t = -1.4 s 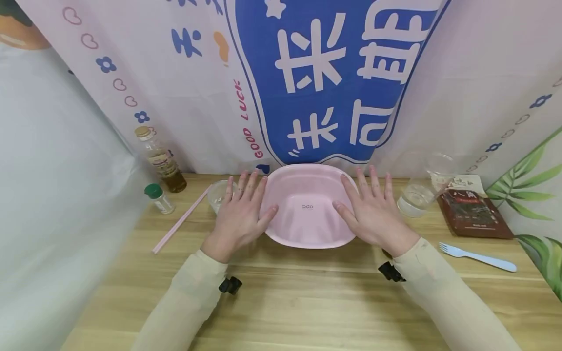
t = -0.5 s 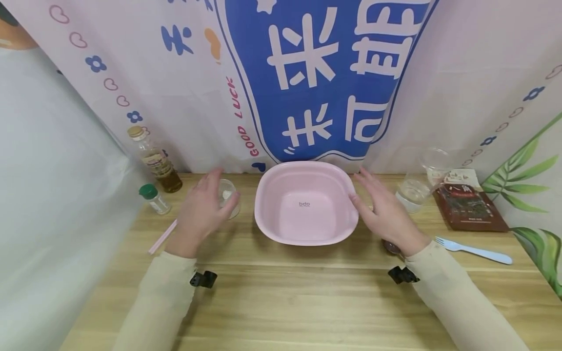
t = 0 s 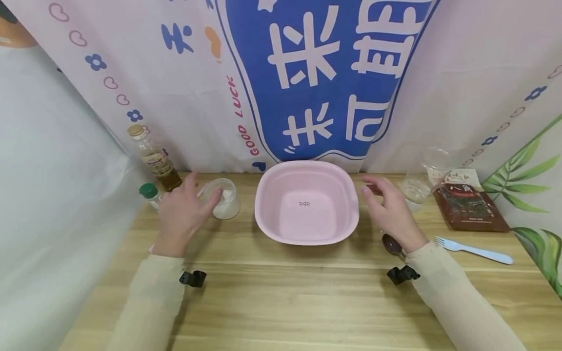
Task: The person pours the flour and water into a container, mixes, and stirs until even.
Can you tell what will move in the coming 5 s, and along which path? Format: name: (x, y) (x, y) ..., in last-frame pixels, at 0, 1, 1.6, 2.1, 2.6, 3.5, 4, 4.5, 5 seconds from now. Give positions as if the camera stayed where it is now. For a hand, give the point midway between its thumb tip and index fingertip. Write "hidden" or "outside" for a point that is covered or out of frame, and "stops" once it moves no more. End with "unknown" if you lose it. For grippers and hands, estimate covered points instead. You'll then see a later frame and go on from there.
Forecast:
small clear jar of flour: (223, 199) (223, 198) (221, 198) (237, 185) (260, 181) (282, 187) (289, 188) (292, 191) (294, 191)
left hand: (200, 182) (214, 193) (214, 191) (231, 183) (253, 182) (277, 186) (284, 190) stops
right hand: (355, 183) (344, 191) stops

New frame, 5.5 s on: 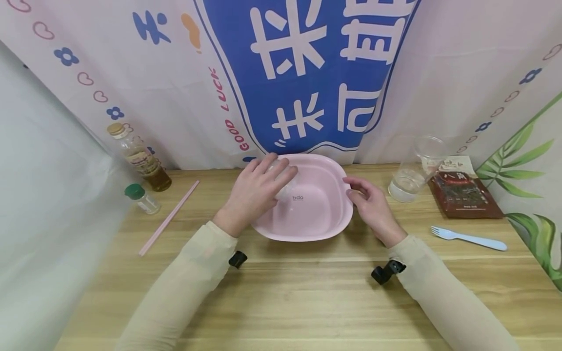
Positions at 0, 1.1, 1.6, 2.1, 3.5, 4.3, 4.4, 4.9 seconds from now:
small clear jar of flour: (283, 189) (287, 189) (286, 189) (280, 188) (268, 177) (232, 172) (228, 173) (211, 186)
left hand: (280, 184) (282, 185) (284, 186) (283, 186) (264, 177) (226, 166) (221, 167) (202, 181)

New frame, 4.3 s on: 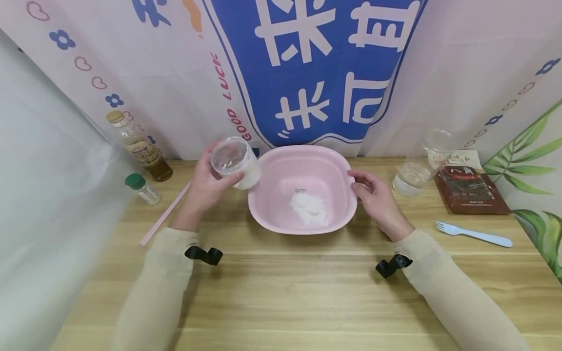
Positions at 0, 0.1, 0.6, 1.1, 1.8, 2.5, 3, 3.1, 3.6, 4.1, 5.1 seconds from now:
small clear jar of flour: (235, 163) (231, 163) (213, 177) (212, 188) stops
left hand: (228, 158) (222, 158) (203, 172) (203, 183) (196, 182) (205, 172) (232, 179) (237, 183) (248, 189) stops
right hand: (342, 177) (342, 178) (342, 177) (342, 178) (342, 178) (343, 177) (343, 177) (343, 177) (344, 178) (361, 178) (428, 183)

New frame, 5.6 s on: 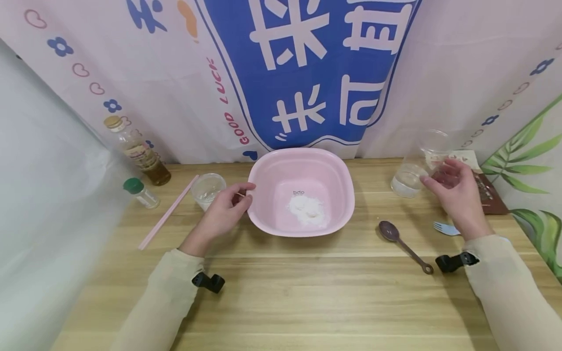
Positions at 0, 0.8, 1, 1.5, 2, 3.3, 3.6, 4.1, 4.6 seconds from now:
tall clear plastic cup: (420, 164) (420, 164) (419, 165) (412, 164) (401, 165) (369, 173) (365, 176) stops
right hand: (425, 166) (412, 156) (410, 156) (403, 156) (387, 158) (363, 175) (359, 177) (355, 178) (354, 179)

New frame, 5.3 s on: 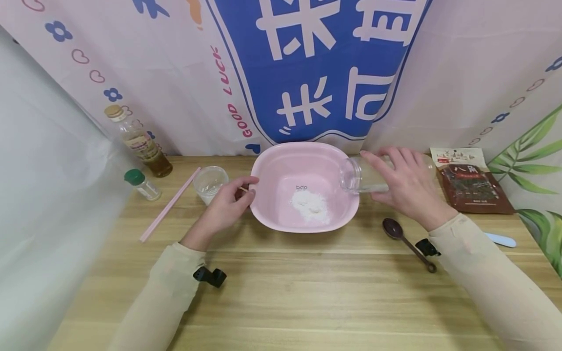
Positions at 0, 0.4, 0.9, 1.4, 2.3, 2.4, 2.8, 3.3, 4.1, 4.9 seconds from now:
tall clear plastic cup: (379, 175) (382, 173) (384, 172) (384, 171) (385, 170) (385, 170) (385, 170) (385, 168) (385, 166) (379, 160)
right hand: (358, 175) (357, 173) (358, 172) (357, 173) (357, 172) (357, 172) (356, 172) (356, 172) (359, 166) (354, 164)

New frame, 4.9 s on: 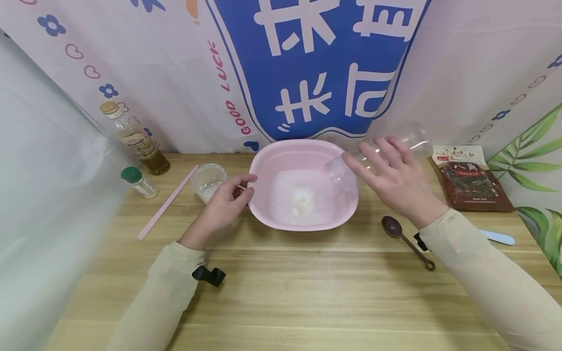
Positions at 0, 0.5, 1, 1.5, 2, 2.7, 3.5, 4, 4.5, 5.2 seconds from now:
tall clear plastic cup: (378, 158) (370, 157) (370, 159) (369, 162) (412, 156) (424, 163) stops
right hand: (353, 162) (346, 165) (345, 166) (364, 159) (400, 150) (420, 153) (432, 171) (425, 223) (411, 254) (411, 254)

